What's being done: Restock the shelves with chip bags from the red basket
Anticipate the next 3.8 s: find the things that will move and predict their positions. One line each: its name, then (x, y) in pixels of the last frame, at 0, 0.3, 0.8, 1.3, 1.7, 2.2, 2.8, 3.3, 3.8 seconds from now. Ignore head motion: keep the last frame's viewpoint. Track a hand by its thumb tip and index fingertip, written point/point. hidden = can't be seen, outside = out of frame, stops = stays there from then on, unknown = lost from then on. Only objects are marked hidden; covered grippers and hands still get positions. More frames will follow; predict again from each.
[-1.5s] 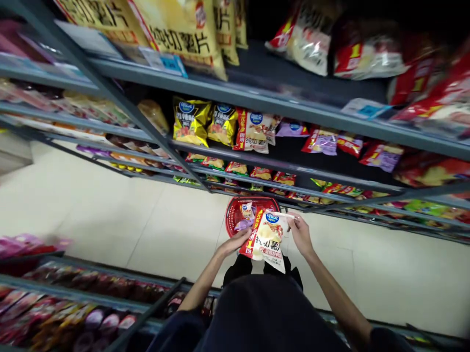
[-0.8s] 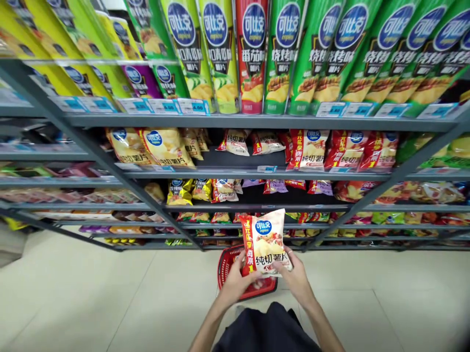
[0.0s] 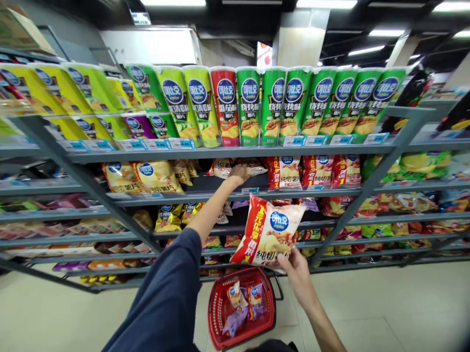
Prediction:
cream and red chip bag: (270, 235) (272, 252) (268, 235) (263, 182) (249, 179) (252, 172) stops
left hand: (249, 176)/(246, 166) (253, 177)/(249, 169) (249, 180)/(247, 165) (243, 212)/(238, 193) (241, 200)/(235, 187) (244, 186)/(241, 173) (246, 184)/(244, 174) (247, 177)/(244, 172) (249, 179)/(244, 175)
right hand: (279, 255)/(277, 243) (283, 272)/(282, 257) (277, 254)/(276, 242) (276, 202)/(275, 190) (262, 192)/(263, 180) (262, 182)/(262, 172) (263, 184)/(266, 172) (259, 190)/(261, 176) (262, 201)/(263, 184)

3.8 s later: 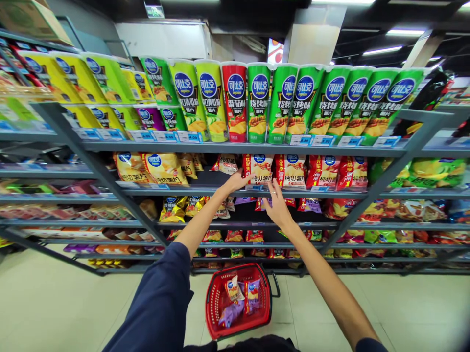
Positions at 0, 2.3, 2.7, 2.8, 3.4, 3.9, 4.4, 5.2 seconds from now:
cream and red chip bag: (234, 288) (230, 297) (222, 275) (225, 257) (202, 207) (202, 209) (206, 228) (204, 180)
left hand: (254, 175)/(249, 171) (234, 310)/(233, 300) (214, 294)/(219, 285) (220, 280)/(221, 270) (196, 220)/(201, 214) (204, 178)/(208, 172) (226, 170)/(228, 157) (197, 179)/(206, 179)

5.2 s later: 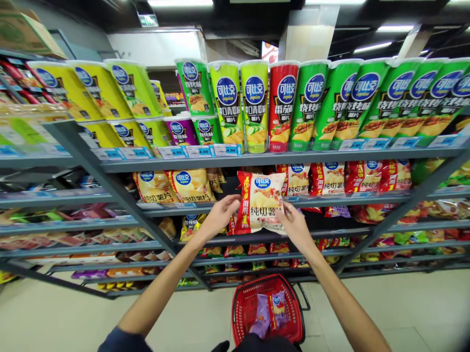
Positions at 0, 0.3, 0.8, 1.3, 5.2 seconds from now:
cream and red chip bag: (261, 202) (250, 184) (253, 182) stops
purple and red chip bag: (278, 309) (278, 309) (278, 309) (278, 309) outside
left hand: (240, 198)/(244, 196) (240, 194)/(235, 182) (246, 196)/(241, 183) (249, 189)/(241, 176) outside/(288, 335)
right hand: (276, 209)/(275, 202) (261, 184)/(265, 176) (262, 193)/(270, 177) (261, 203)/(261, 190) outside

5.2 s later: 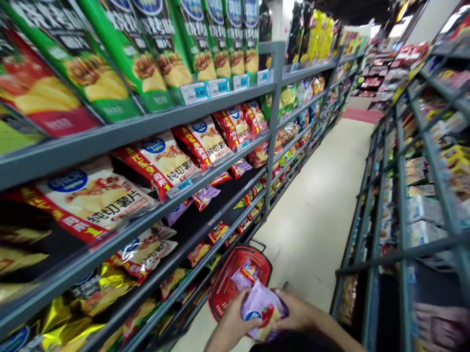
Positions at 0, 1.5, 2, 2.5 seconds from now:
purple and red chip bag: (262, 312) (290, 173) (304, 152) (269, 152)
left hand: (259, 325)/(254, 290) (272, 202)/(266, 201) unknown
right hand: (274, 331)/(267, 297) (291, 186)/(284, 188) (302, 175)/(295, 178) (271, 163)/(265, 162)

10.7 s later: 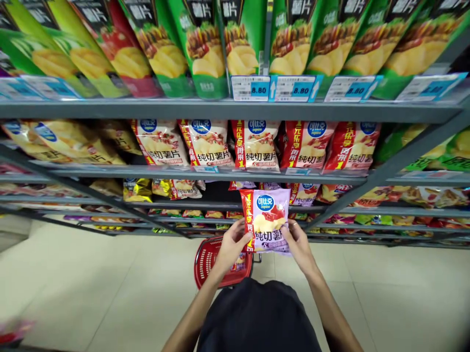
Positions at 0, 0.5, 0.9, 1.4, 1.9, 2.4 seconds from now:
purple and red chip bag: (266, 220) (270, 193) stops
left hand: (251, 231)/(248, 218) (263, 205)/(260, 194) (265, 197)/(262, 189) (266, 197)/(263, 190) (264, 199)/(261, 196) (277, 205)/(276, 205)
right hand: (281, 225)/(279, 221) (273, 203)/(277, 196) (276, 197)/(283, 186) (279, 212)/(283, 200) (298, 216)/(296, 211) (293, 206)/(291, 205)

